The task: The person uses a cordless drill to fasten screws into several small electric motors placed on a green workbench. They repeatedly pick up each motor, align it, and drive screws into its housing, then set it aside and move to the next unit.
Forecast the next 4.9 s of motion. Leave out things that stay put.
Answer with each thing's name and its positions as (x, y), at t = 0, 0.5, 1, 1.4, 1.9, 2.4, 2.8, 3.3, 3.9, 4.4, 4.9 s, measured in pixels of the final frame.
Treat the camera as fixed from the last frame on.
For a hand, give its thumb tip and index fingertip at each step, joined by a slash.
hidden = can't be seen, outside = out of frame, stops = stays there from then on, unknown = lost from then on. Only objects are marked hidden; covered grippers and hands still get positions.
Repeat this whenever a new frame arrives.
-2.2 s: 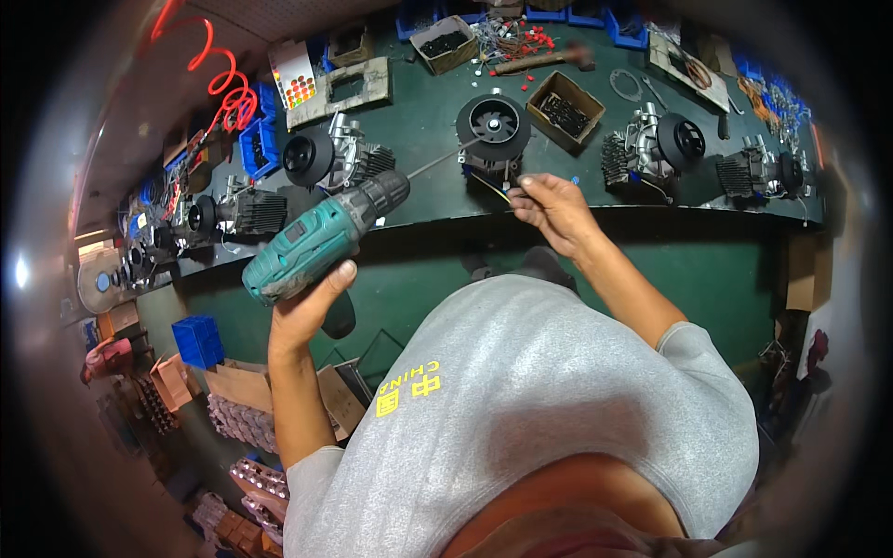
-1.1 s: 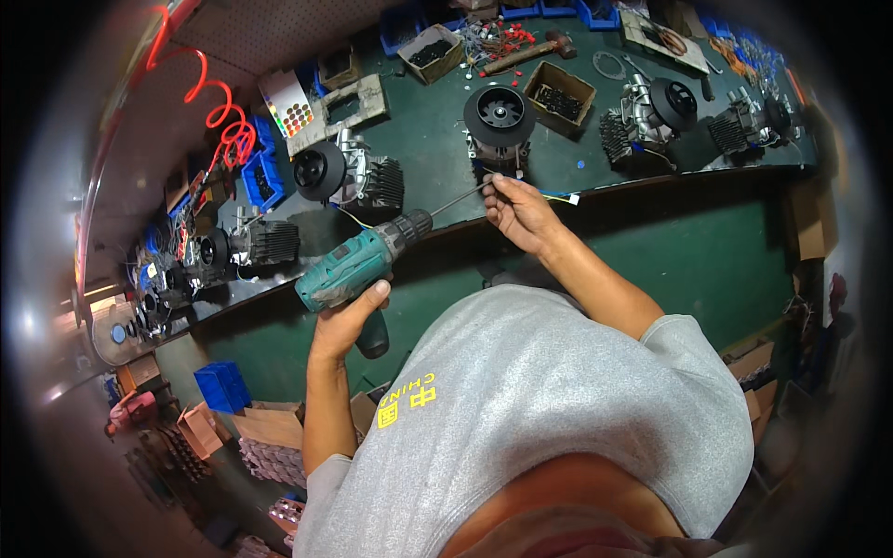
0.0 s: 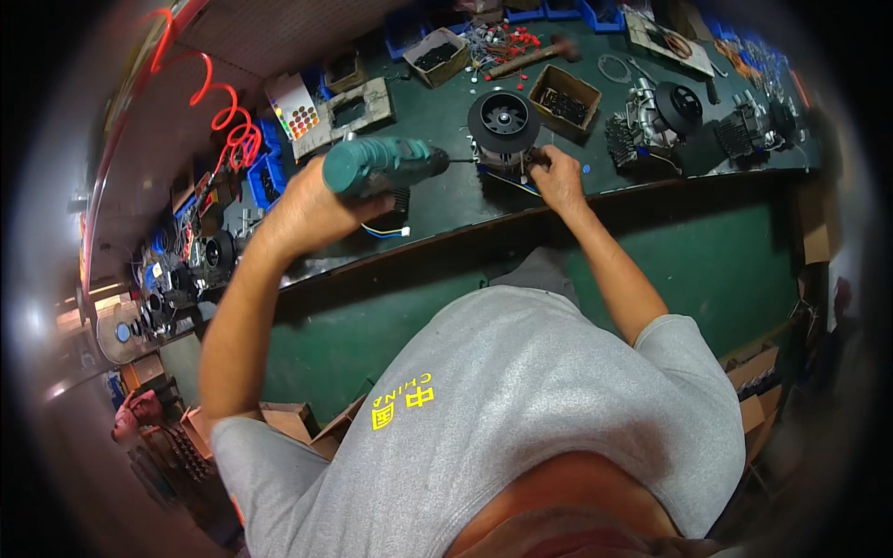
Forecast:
teal cordless drill: (380, 165) (423, 110) (437, 111) (438, 121) (394, 139) (357, 222) (337, 241) (396, 213) (401, 222) (405, 229) (423, 220)
black screw: hidden hidden hidden hidden hidden hidden (573, 100) (553, 126) (546, 162) (538, 167) (563, 152)
left hand: (390, 200)/(397, 164) (411, 157)/(427, 121) (418, 156)/(435, 123) (425, 163)/(432, 133) (411, 182)/(417, 134) (387, 253)/(370, 226) (366, 276)/(354, 246) (425, 247)/(416, 223) unknown
right hand: (536, 163)/(538, 156) (530, 166)/(539, 163) (528, 166)/(538, 164) (528, 169)/(539, 166) (567, 114)/(564, 107) (564, 114)/(559, 113) (579, 96)/(575, 94) (574, 139)/(563, 132) (560, 159)/(551, 156) (552, 159)/(545, 163) (576, 147)/(570, 150)

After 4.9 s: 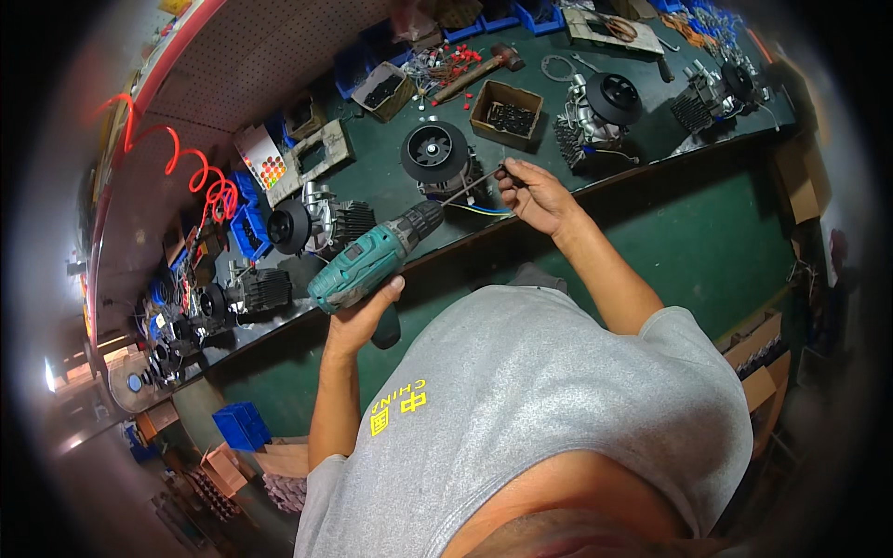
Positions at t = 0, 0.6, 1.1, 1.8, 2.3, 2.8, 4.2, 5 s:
teal cordless drill: (368, 261) (360, 246) (387, 178) (418, 152) (421, 152) (425, 156) (301, 257) (327, 263)
black screw: (500, 169) (482, 177) (467, 181) hidden hidden hidden hidden hidden
left hand: (400, 284)/(393, 269) (388, 273)/(379, 245) (397, 215)/(393, 187) (413, 193)/(411, 168) (416, 185)/(415, 163) (425, 191)/(421, 171) (324, 270)/(321, 254) (348, 267)/(343, 256)
right hand: (511, 161)/(506, 165) (491, 172)/(485, 172) (477, 184)/(464, 180) (462, 170)/(464, 147) (464, 171)/(467, 152) (458, 171)/(457, 148) (450, 79)/(448, 85) (422, 146)/(420, 146)

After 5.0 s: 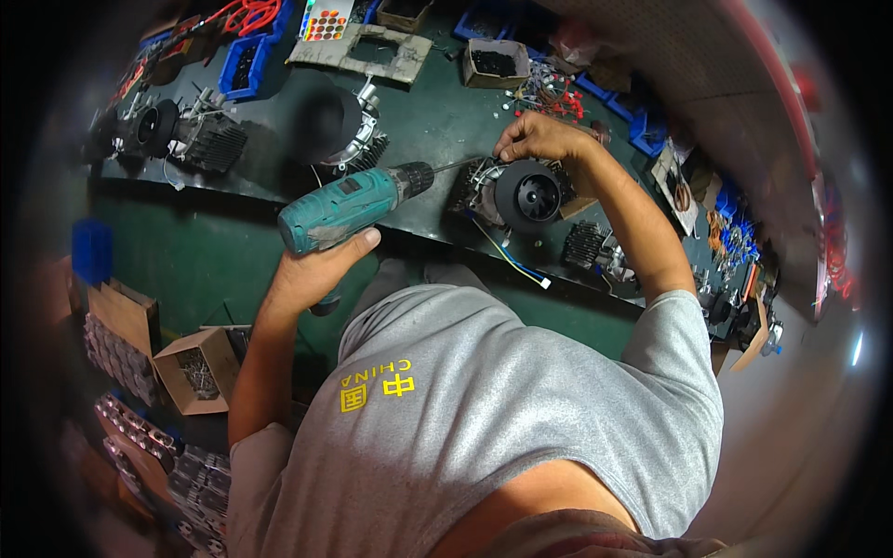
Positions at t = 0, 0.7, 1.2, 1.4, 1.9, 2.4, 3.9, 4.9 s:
teal cordless drill: (347, 208) (371, 191) (386, 181) (423, 146) (587, 134) (550, 127) (425, 199) (211, 187)
handful of black screws: hidden hidden hidden hidden hidden hidden (569, 177) (419, 182)
left hand: (373, 236)/(370, 213) (393, 222)/(392, 188) (406, 214)/(406, 178) (422, 187)/(425, 145) (499, 136)/(495, 125) (495, 145)/(507, 119) (458, 235)/(449, 196) (231, 221)/(235, 194)
right hand: (503, 159)/(496, 154) (530, 138)/(527, 132) (518, 211)/(528, 183) (514, 208)/(523, 183) (515, 203)/(519, 187) (510, 206)/(523, 176) (574, 161)/(572, 162) (423, 162)/(404, 159)

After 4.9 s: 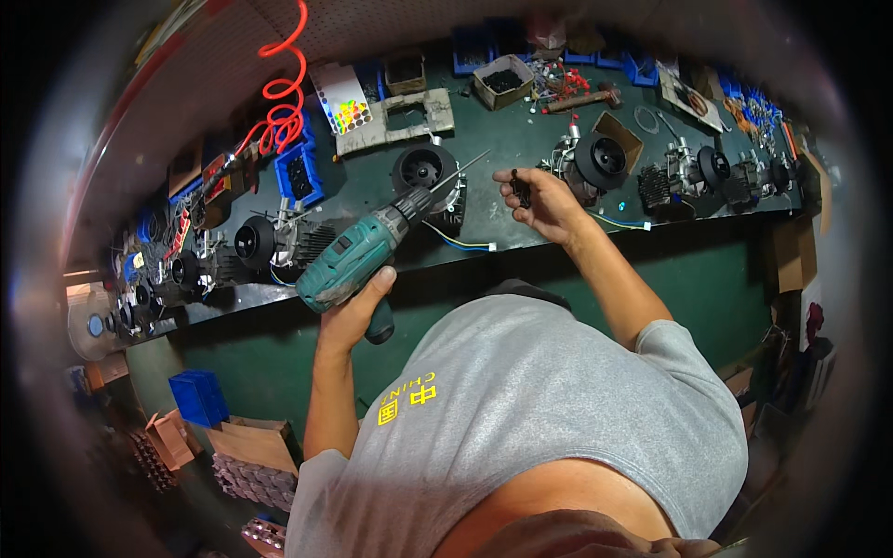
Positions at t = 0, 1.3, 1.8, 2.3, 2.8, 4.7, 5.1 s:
teal cordless drill: (357, 255) (326, 187) (377, 106) (393, 105) (392, 97) (280, 283) (272, 300)
handful of black screws: (520, 190) (500, 182) (480, 177) (463, 174) (460, 176) (436, 243) (412, 255)
left hand: (390, 274)/(381, 255) (348, 222)/(343, 193) (384, 148)/(391, 118) (388, 147)/(403, 115) (390, 142)/(405, 115) (301, 310)/(297, 283) (291, 324)/(287, 303)
right hand: (516, 172)/(499, 178) (483, 168)/(471, 166) (465, 170)/(453, 159) (459, 179)/(453, 164) (452, 185)/(449, 166) (436, 221)/(429, 225) (405, 231)/(401, 239)

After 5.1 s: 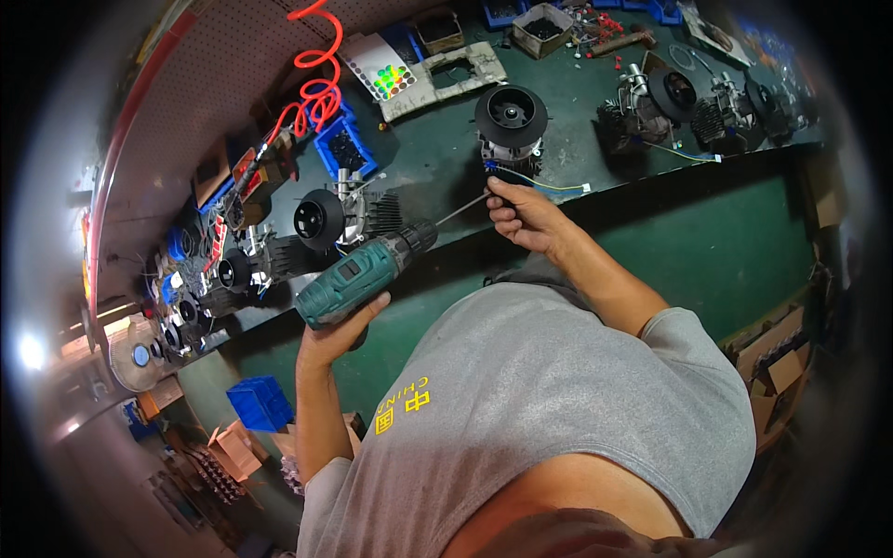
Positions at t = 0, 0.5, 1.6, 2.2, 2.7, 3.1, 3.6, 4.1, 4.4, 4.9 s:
teal cordless drill: (357, 276) (380, 247) (428, 119) (418, 113) (393, 204) (416, 221) (438, 253) (454, 244) (474, 171) (503, 125)
handful of black screws: (505, 206) (487, 185) (502, 186) (516, 197) (557, 177) (555, 181) (550, 182) (537, 183) stops
left hand: (386, 300)/(376, 277) (403, 268)/(395, 253) (420, 157)/(427, 129) (419, 162)/(429, 126) (418, 242)/(412, 209) (443, 252)/(437, 224) (446, 270)/(443, 246) (457, 263)/(451, 237) (492, 204)/(482, 177) (507, 164)/(498, 134)
right hand: (495, 181)/(490, 190) (480, 165)/(469, 166) (496, 160)/(493, 171) (514, 186)/(504, 180) (555, 156)/(551, 159) (555, 154)/(550, 162) (546, 157)/(538, 164) (530, 163)/(517, 164) (535, 157)/(529, 168) (526, 159)/(521, 166)

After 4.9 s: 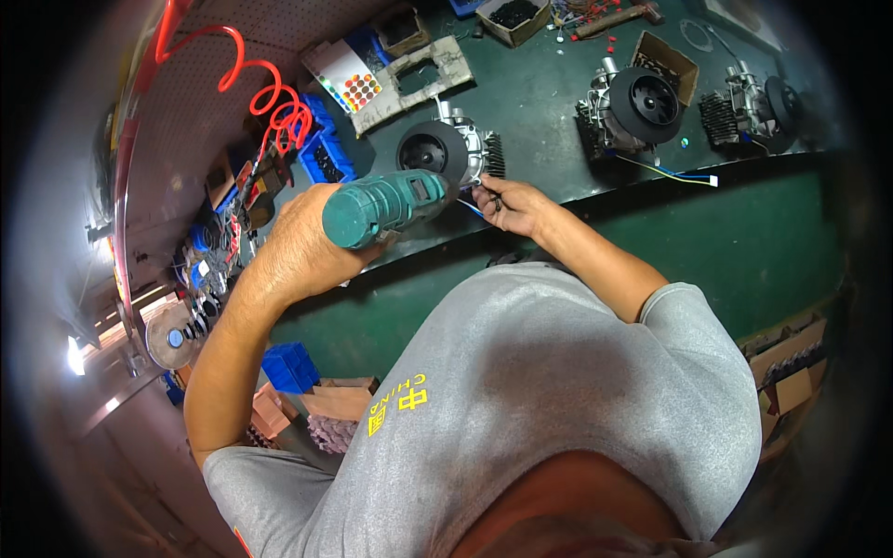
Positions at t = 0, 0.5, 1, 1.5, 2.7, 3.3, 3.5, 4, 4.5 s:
teal cordless drill: (384, 206) (389, 215) (348, 254) (323, 287) (304, 222) (304, 152) (325, 128) (333, 121) (324, 95)
handful of black screws: (494, 201) (495, 204) (516, 196) (483, 184) hidden hidden hidden hidden hidden
left hand: (384, 251)/(380, 216) (389, 251)/(387, 226) (376, 290)/(366, 254) (351, 308)/(346, 282) (319, 241)/(315, 220) (308, 196)/(300, 170) (319, 182)/(315, 155) (325, 168)/(327, 143) (328, 161)/(328, 138)
right hand: (483, 175)/(476, 184) (483, 177)/(477, 187) (512, 178)/(496, 178) (470, 174)/(463, 163) (423, 134)/(419, 139) (455, 93)/(457, 91) (481, 125)/(482, 113) (483, 139)/(475, 117) (493, 130)/(480, 112)

